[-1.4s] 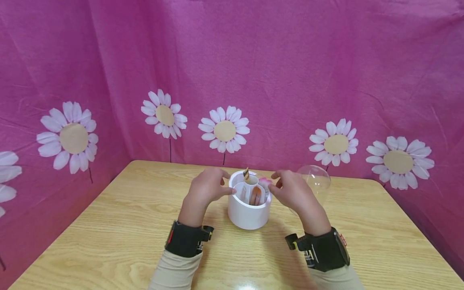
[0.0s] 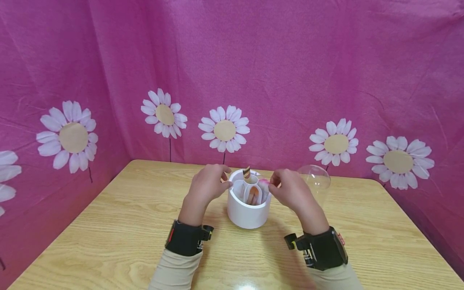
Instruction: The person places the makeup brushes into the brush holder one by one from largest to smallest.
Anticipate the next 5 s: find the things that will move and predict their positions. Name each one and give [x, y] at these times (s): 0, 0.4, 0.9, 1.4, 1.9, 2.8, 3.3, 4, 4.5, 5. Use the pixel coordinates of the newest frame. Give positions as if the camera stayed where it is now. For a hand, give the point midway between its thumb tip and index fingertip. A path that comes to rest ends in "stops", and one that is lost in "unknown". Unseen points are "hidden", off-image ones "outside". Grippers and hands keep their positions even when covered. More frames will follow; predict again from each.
clear plastic dome lid: [311, 186] [311, 186] [311, 186] [311, 186] [311, 186] [304, 188] [301, 165] [263, 148] [254, 166] [250, 174]
left hand: [234, 178] [236, 181] [238, 184] [243, 187] [249, 187] stops
right hand: [271, 185] [268, 184] [271, 180] [273, 178] [275, 175] [300, 173] [298, 153] [261, 136] [252, 151] [246, 158]

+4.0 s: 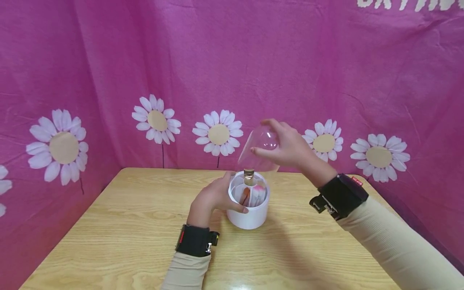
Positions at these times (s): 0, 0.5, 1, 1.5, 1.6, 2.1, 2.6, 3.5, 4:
white round brush holder: [248, 205] [248, 205] [248, 205] [248, 206] [248, 205] [244, 195] [244, 187] [245, 185] [245, 181]
clear plastic dome lid: [260, 150] [252, 167] [249, 176] [248, 175] [247, 174] [244, 166] [244, 160] [244, 157] [245, 153]
left hand: [245, 190] [245, 191] [246, 190] [252, 175] [252, 167] [249, 152] [250, 146] stops
right hand: [258, 138] [249, 153] [244, 160] [242, 160] [241, 159] [237, 150] [239, 144] [238, 143] [242, 139]

